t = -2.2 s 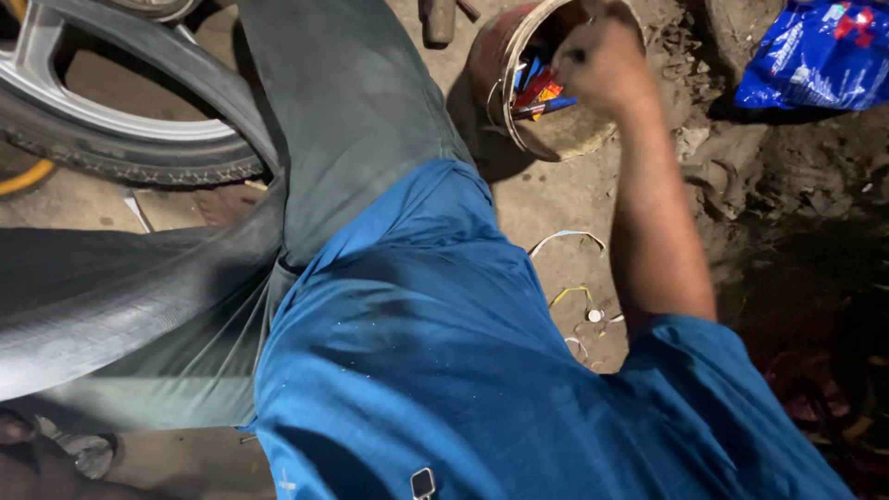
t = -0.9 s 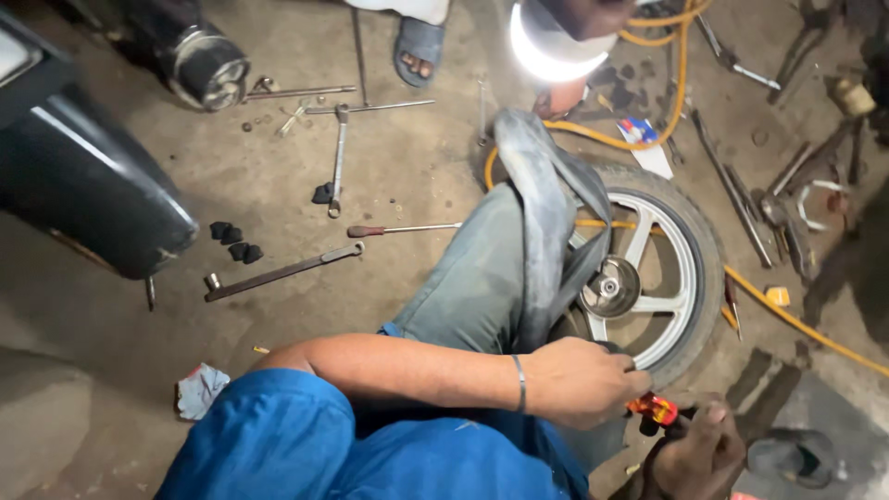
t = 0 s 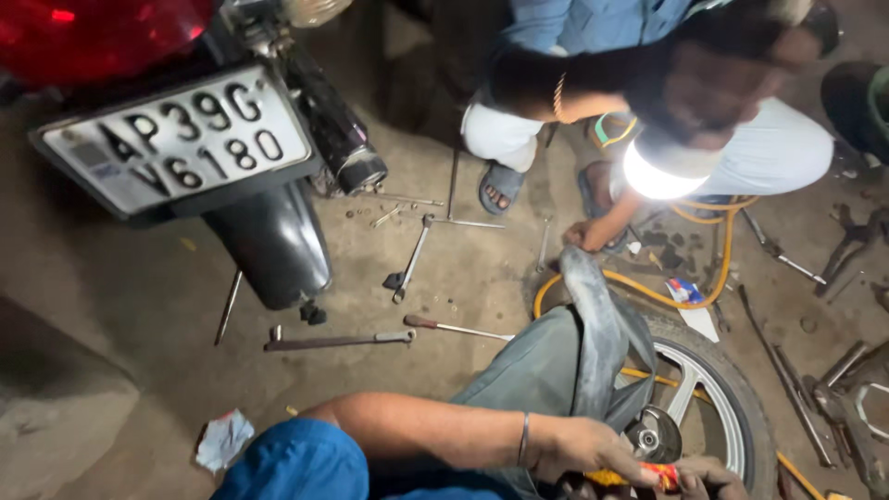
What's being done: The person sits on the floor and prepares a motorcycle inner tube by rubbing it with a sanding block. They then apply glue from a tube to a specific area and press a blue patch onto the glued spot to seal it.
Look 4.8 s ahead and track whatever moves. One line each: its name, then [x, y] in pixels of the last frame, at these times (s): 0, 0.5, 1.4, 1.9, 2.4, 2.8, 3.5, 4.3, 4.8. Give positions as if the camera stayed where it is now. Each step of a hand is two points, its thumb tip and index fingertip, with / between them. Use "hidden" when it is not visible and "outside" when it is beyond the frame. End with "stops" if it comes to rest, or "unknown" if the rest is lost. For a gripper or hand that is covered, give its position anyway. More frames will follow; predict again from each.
red and yellow glue tube: [642, 476] [604, 470] [680, 367] [632, 343] [636, 339] [649, 359] [641, 363] [643, 363] [650, 367]
left hand: [657, 481]/[632, 494] [592, 474]/[626, 414] [569, 374]/[572, 295] [569, 381]/[563, 301] [573, 379]/[576, 297] [610, 357]/[609, 338] [603, 346]/[605, 337] [597, 346]/[595, 338] [542, 319]/[543, 322]
right hand: [691, 459]/[686, 452] [645, 488]/[635, 472] [685, 377]/[676, 365] [612, 339]/[615, 339] [626, 339]/[624, 337] [658, 362]/[638, 353] [650, 368]/[635, 358] [646, 368]/[634, 356] [667, 366]/[642, 357]

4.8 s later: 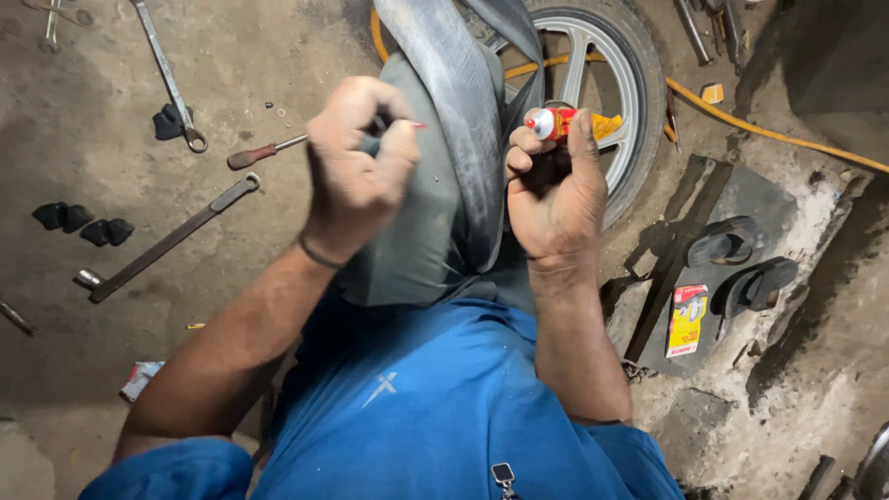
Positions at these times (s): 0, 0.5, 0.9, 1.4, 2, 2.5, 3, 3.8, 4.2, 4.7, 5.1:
red and yellow glue tube: [572, 125] [547, 83] [544, 85] [565, 116] [379, 174] [419, 178] [403, 172] [397, 135] [386, 134] stops
left hand: [400, 124]/[402, 128] [281, 137]/[289, 157] [290, 150]/[306, 151] [367, 162]/[345, 152] [426, 170]/[428, 143] [415, 188]/[464, 143] [399, 180]/[452, 137] [396, 150]/[449, 74] [387, 147]/[443, 74] [385, 145]/[439, 79] [381, 139]/[436, 75]
right hand: [594, 110]/[560, 108] [535, 84]/[537, 80] [532, 80]/[531, 86] [523, 137]/[521, 133] [496, 158]/[503, 121] [509, 139]/[469, 100] [513, 140]/[471, 103] [511, 139]/[465, 108] [511, 150]/[456, 110] [511, 143]/[454, 108] [505, 155]/[448, 120]

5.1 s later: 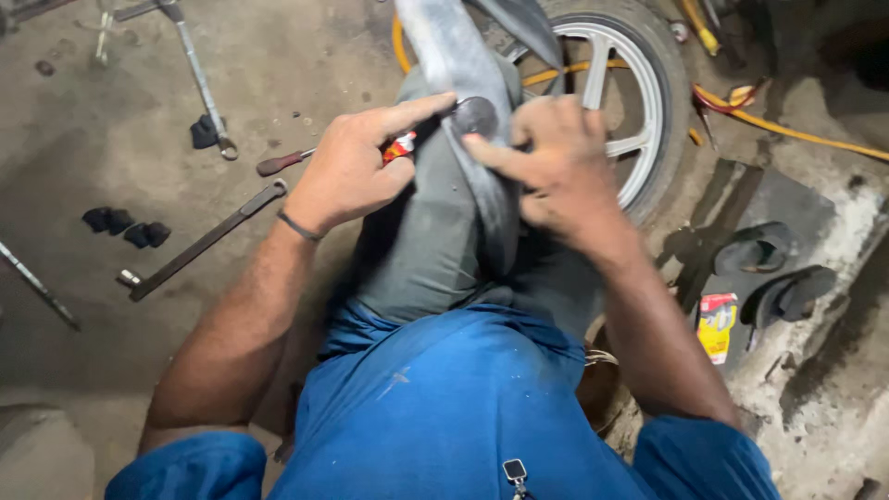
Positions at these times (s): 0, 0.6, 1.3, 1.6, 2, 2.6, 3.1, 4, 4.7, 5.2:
red and yellow glue tube: [397, 149] [397, 148] [396, 145] [391, 142] [390, 149] [526, 245] [588, 275] [555, 285] stops
left hand: [397, 157]/[446, 94] [401, 156]/[448, 96] [400, 158]/[445, 94] [396, 155]/[439, 90] [397, 157]/[438, 89] [540, 268]/[561, 222] [573, 292]/[580, 271] [567, 309]/[582, 288] [562, 308]/[579, 289] [558, 309]/[576, 290]
right hand: [516, 167]/[460, 136] [524, 159]/[467, 131] [511, 163]/[458, 133] [508, 171]/[475, 123] [543, 203]/[518, 191] [567, 254]/[572, 242] [636, 295]/[668, 283] [542, 335]/[556, 340] [513, 349]/[518, 335] [531, 340]/[531, 336]

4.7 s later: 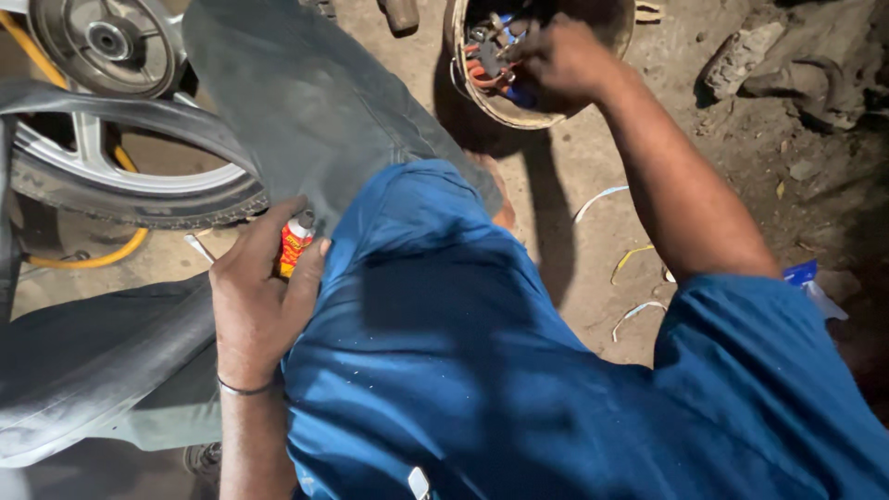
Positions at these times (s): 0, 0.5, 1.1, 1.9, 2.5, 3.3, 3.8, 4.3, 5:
red and yellow glue tube: [294, 246] [299, 248] [306, 240] [319, 212] [392, 198] [306, 236] [365, 166] [351, 17] hidden
small round blue patch: hidden hidden hidden [498, 29] [405, 134] [338, 161] [224, 229] [262, 233] [228, 264]
left hand: [323, 241]/[297, 204] [327, 242]/[301, 206] [332, 237]/[306, 201] [339, 222]/[306, 171] [391, 229]/[376, 188] [301, 225]/[264, 197] [206, 221]/[232, 228] [239, 235]/[257, 229] [213, 292]/[224, 285]
right hand: [531, 66]/[514, 50] outside [537, 26]/[544, 21] [504, 58]/[494, 57] [417, 128]/[399, 121] [332, 148]/[350, 161] [405, 167]/[374, 138] [368, 9]/outside [209, 235]/[231, 234]

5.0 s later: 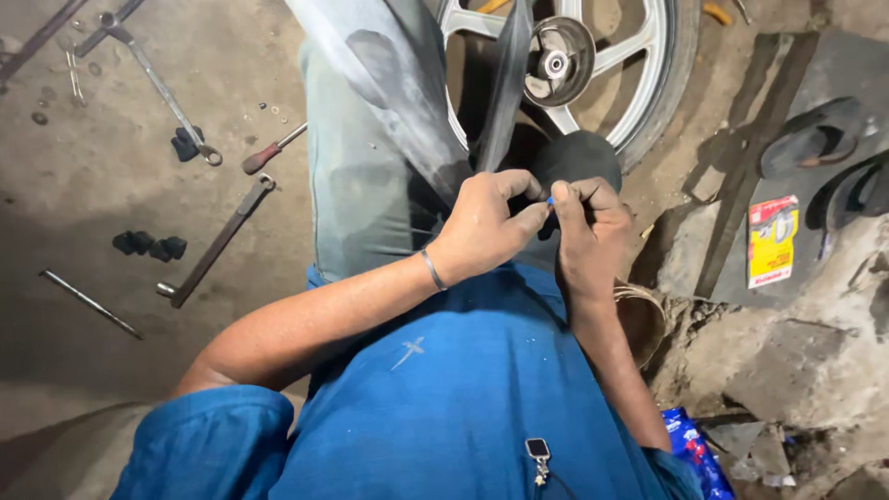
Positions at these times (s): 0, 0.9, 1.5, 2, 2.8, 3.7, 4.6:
small round blue patch: [550, 201] [543, 185] stops
left hand: [546, 202]/[539, 203] [528, 177]/[536, 185] [529, 193]/[518, 196] [533, 186]/[537, 189] [524, 193]/[532, 197] [524, 199]/[528, 200] [532, 198]/[537, 187]
right hand: [562, 181]/[559, 194] [542, 192]/[554, 177] [544, 207]/[552, 187] [553, 203]/[560, 193] [545, 207]/[559, 196] stops

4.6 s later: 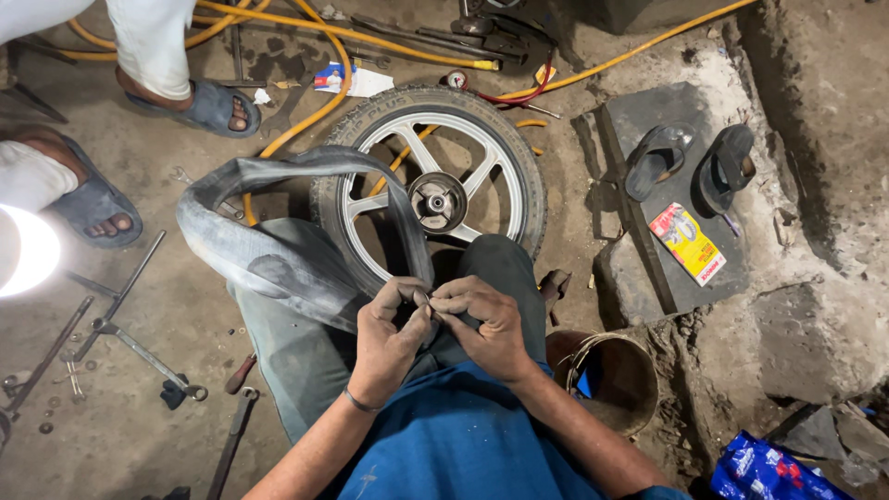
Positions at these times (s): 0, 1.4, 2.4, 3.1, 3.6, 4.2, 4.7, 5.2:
small round blue patch: [428, 297] [431, 304] [424, 269] [411, 279] [438, 283] [436, 270] [430, 277] [430, 277]
left hand: [430, 308]/[429, 299] [427, 315]/[422, 307] [420, 288]/[413, 279] [417, 291]/[409, 283] [435, 297]/[427, 291] stops
right hand: [439, 315]/[437, 305] [442, 314]/[442, 309] [444, 303]/[432, 292] [457, 315]/[427, 288] [453, 295]/[449, 282] [431, 301]/[433, 286] [438, 301]/[438, 285] [440, 301]/[440, 287]

